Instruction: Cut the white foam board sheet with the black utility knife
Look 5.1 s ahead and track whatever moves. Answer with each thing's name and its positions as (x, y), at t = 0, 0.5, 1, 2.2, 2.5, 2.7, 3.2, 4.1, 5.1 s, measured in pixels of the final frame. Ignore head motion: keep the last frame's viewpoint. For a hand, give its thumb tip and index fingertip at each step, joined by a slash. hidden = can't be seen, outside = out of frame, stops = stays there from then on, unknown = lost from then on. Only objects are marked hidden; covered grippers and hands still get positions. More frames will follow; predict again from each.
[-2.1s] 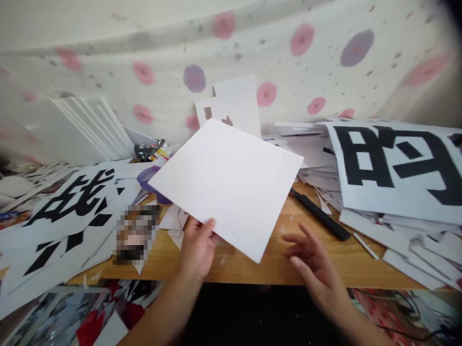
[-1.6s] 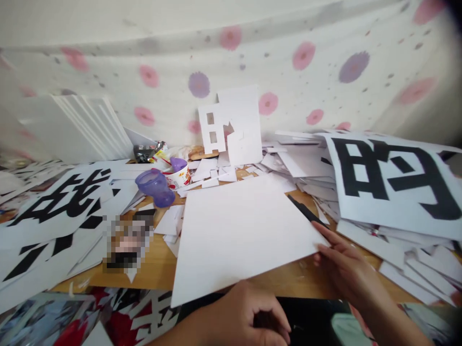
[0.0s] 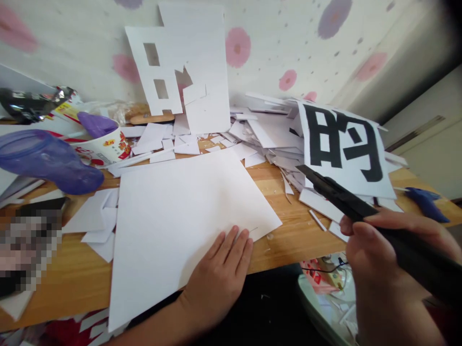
white foam board sheet: (186, 223) (188, 215) (188, 215) (188, 215) (188, 215) (188, 215) (188, 215) (179, 219) (162, 151)
black utility knife: (315, 198) (321, 187) (297, 210) (261, 266) (285, 260) (321, 249) (322, 226) (342, 250) (461, 308)
left hand: (241, 264)/(252, 243) (240, 267)/(251, 249) (244, 270)/(252, 258) (248, 292)/(250, 286) (238, 311)/(241, 301) (238, 295)/(248, 272) (245, 279)/(255, 258) (105, 268)/(110, 236) (44, 222)/(52, 199)

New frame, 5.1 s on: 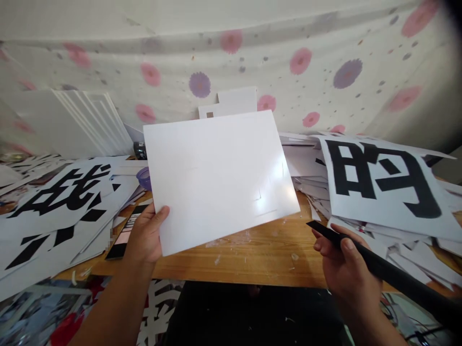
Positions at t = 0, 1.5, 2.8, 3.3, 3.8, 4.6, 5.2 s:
white foam board sheet: (220, 178) (270, 146) (244, 186) (315, 110) (203, 192) (196, 206) (223, 216)
black utility knife: (383, 269) (412, 273) (370, 241) (389, 267) (289, 299) (301, 194) (309, 199)
left hand: (173, 209)/(169, 200) (137, 159)/(187, 152) (198, 210)/(195, 200) (194, 204)/(199, 187) (219, 218)/(211, 203) (160, 222)/(160, 217) (186, 223)/(180, 211)
right hand: (342, 241)/(335, 226) (333, 231)/(338, 208) (327, 230)/(314, 223) (338, 229)/(339, 212) (266, 269)/(258, 256) (300, 198)/(305, 200) (282, 231)/(282, 200)

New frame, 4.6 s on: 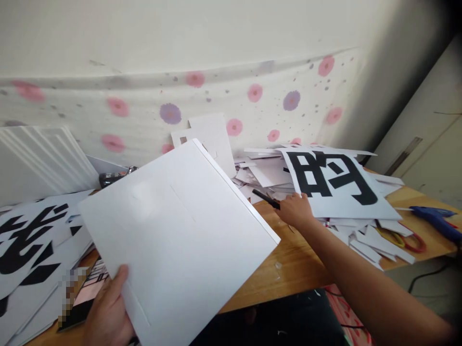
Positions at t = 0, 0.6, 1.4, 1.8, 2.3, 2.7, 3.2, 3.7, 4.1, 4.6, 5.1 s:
white foam board sheet: (177, 235) (204, 241) (234, 181) (216, 197) (211, 204) (170, 195) (151, 199) (146, 205) (149, 206) (152, 203) (159, 194)
black utility knife: (276, 204) (276, 210) (276, 210) (276, 210) (276, 210) (269, 209) (288, 205) (286, 236) (281, 309) (278, 311) (293, 308)
left hand: (134, 264)/(134, 258) (165, 258)/(158, 245) (203, 258)/(218, 242) (214, 241)/(211, 226) (219, 242)/(229, 229) (194, 223)/(200, 208) (184, 215)/(190, 205) (186, 215)/(190, 206) (185, 216)/(194, 208) (184, 218)/(196, 210) (190, 223)/(194, 210)
right hand: (276, 208)/(281, 209) (261, 245)/(257, 214) (264, 231)/(263, 215) (247, 248)/(246, 229) (255, 230)/(249, 219) (272, 211)/(269, 209) (276, 210)/(281, 204) unknown

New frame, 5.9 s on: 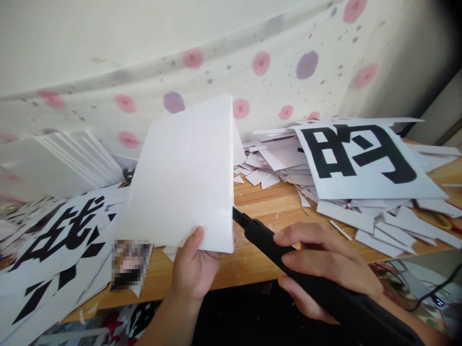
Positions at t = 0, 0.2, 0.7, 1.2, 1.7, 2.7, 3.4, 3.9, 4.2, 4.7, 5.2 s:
white foam board sheet: (184, 178) (187, 180) (190, 185) (196, 192) (197, 199) (201, 200) (200, 199) (199, 202) (199, 194) (198, 198) (203, 209)
black utility knife: (318, 284) (319, 280) (333, 267) (338, 262) (339, 260) (364, 283) (344, 278) (346, 277) (321, 265) (308, 271) (303, 269)
left hand: (203, 224)/(199, 206) (204, 227)/(201, 208) (202, 238)/(194, 213) (198, 249)/(192, 222) (197, 249)/(188, 224) (194, 252)/(199, 236) (201, 249)/(212, 240) (200, 248)/(212, 237) (200, 250)/(209, 229) (193, 251)/(204, 232) (196, 258)/(201, 244)
right hand: (286, 270)/(284, 266) (288, 267)/(286, 263) (300, 256)/(301, 250) (301, 248)/(305, 241) (299, 248)/(302, 242) (319, 271)/(326, 262) (301, 270)/(304, 259) (303, 270)/(305, 260) (300, 268)/(301, 258) (293, 268)/(291, 269) (279, 255)/(277, 252)

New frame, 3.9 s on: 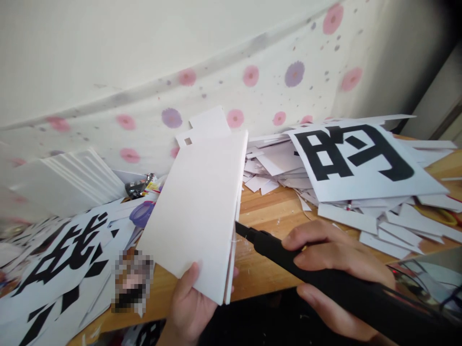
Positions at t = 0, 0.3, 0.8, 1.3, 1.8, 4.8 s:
white foam board sheet: (199, 213) (199, 206) (198, 209) (204, 220) (206, 222) (216, 223)
black utility knife: (339, 284) (317, 272) (305, 280) (302, 279) (315, 265) (297, 196)
left hand: (202, 260)/(213, 248) (202, 262)/(210, 240) (196, 264)/(206, 243) (198, 271)/(203, 255) (200, 273)/(200, 259) unknown
right hand: (301, 278)/(300, 268) (297, 276)/(296, 266) (290, 277)/(288, 278) (277, 264)/(275, 261) (283, 253)/(284, 244) (282, 179)/(284, 183)

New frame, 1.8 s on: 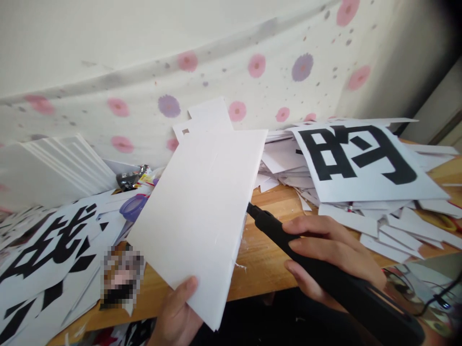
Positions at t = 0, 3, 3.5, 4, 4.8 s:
white foam board sheet: (202, 219) (214, 222) (219, 228) (220, 220) (222, 209)
black utility knife: (328, 274) (304, 195) (307, 195) (299, 209) (274, 229)
right hand: (289, 258)/(293, 249) (289, 177)/(289, 181) (291, 185)/(295, 188) (280, 212)/(275, 207) (250, 224)/(259, 228)

